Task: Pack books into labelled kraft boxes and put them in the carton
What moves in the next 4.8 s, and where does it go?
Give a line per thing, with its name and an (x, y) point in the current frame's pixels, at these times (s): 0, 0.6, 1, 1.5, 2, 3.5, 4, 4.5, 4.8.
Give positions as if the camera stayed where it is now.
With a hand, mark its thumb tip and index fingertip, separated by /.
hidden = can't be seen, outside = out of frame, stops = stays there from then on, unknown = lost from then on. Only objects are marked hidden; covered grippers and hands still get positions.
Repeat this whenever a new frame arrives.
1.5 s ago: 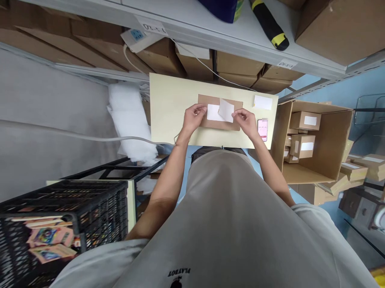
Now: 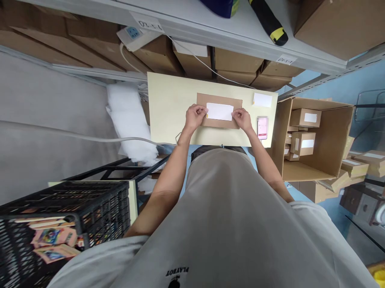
left hand: (208, 109)/(205, 112) (207, 110)/(206, 113) (207, 110)/(206, 113) (212, 114)/(207, 112) (210, 106)/(206, 110) (213, 118)/(217, 109) (210, 119)/(214, 108) (199, 122)/(186, 113) (208, 128)/(192, 114)
right hand: (231, 113)/(233, 116) (232, 112)/(232, 115) (232, 113)/(232, 115) (228, 116)/(231, 115) (229, 106)/(230, 113) (223, 122)/(224, 110) (225, 120)/(228, 109) (243, 128)/(246, 120) (235, 132)/(238, 123)

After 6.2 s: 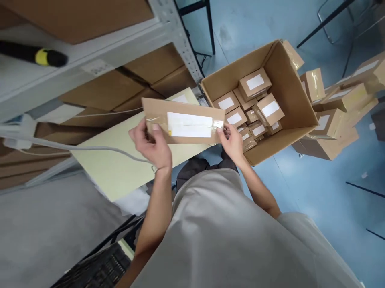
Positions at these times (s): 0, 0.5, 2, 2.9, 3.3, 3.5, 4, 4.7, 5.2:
small kraft box: (183, 123) (252, 136) (258, 130) (280, 122) (279, 124) stops
white shipping label: (189, 126) (253, 136) (261, 130) hidden hidden hidden hidden hidden hidden
left hand: (155, 128)/(148, 118) (238, 127)/(238, 119) unknown
right hand: (218, 128)/(219, 125) (263, 142)/(262, 144) (273, 129)/(273, 130) (278, 125)/(285, 125) (292, 123)/(296, 122) (295, 122)/(297, 121) (292, 121)/(295, 119) (261, 118)/(264, 116) (108, 182)/(118, 168)

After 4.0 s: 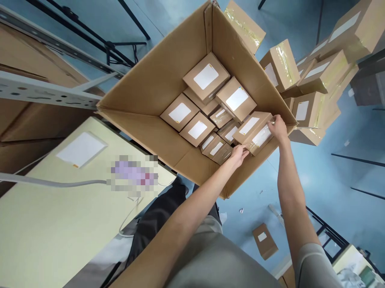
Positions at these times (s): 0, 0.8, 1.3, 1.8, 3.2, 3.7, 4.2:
left hand: (248, 145)/(247, 145) (203, 189)/(207, 180) outside outside outside outside outside
right hand: (269, 122)/(272, 118) (223, 140)/(228, 131) outside outside outside outside outside

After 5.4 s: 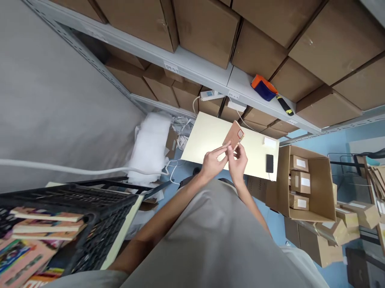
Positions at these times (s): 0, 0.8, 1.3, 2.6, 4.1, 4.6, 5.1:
pink book with waterfall picture: (233, 136) (233, 125) (244, 130) (247, 133) (242, 125) (245, 135) (250, 139)
left hand: (231, 153)/(233, 148) (226, 133)/(223, 135) (233, 138)/(230, 132) (235, 139)/(231, 139) (233, 134)/(228, 135) (233, 140)/(228, 133) (241, 144)/(235, 147)
right hand: (229, 147)/(230, 142) (240, 137)/(241, 131) (243, 137)/(237, 140) (244, 139)/(240, 141) (250, 138)/(247, 132) (245, 140)/(239, 141) (249, 145)/(244, 146)

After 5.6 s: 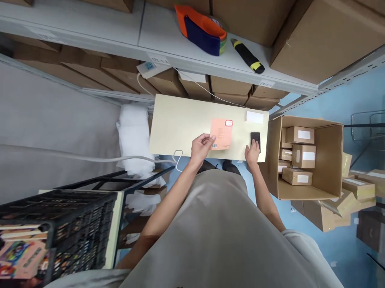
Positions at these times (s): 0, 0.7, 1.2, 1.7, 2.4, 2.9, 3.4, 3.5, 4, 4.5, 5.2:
pink book with waterfall picture: (221, 134) (229, 133) (217, 127) (170, 120) (166, 110) (184, 123) (180, 127) (174, 124) (150, 131) (157, 119) (167, 112)
left hand: (217, 136)/(214, 138) (231, 134)/(225, 137) (211, 133)/(205, 124) (147, 121)/(156, 124) (133, 113)/(151, 115) (159, 125)/(163, 122) (148, 130)/(144, 129) (141, 130)/(140, 128) (92, 123)/(117, 126) (127, 129)/(129, 117) (132, 134)/(135, 131)
right hand: (248, 146)/(252, 140) (254, 137)/(252, 134) (215, 128)/(215, 130) (160, 122)/(176, 115) (158, 113)/(172, 108) (173, 124)/(178, 122) (167, 129)/(172, 123) (164, 129)/(172, 117) (123, 128)/(144, 137) (138, 121)/(156, 111) (143, 117)/(153, 115)

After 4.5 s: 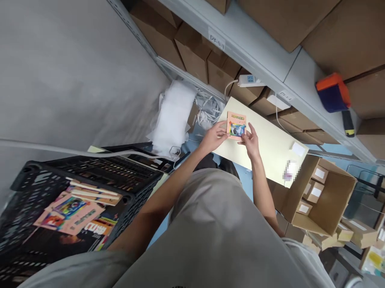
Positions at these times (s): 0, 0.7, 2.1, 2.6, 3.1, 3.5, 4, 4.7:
pink book with waterfall picture: (236, 126) (237, 118) stops
white foam wrapping sheet: hidden hidden (184, 115) (248, 128) (256, 136) (267, 140) (262, 144) (260, 142)
left hand: (231, 135)/(229, 122) (196, 123)/(198, 121) (190, 115)/(189, 111) (244, 137)/(241, 133) (249, 147)/(248, 143) (262, 162)/(267, 162) (248, 148)/(250, 142) (240, 129)/(239, 124)
right hand: (241, 132)/(246, 124) (226, 120)/(230, 119) (198, 109)/(190, 115) (256, 131)/(250, 132) (261, 137)/(263, 134) (268, 148)/(272, 144) (275, 152)/(273, 154) (248, 139)/(245, 135)

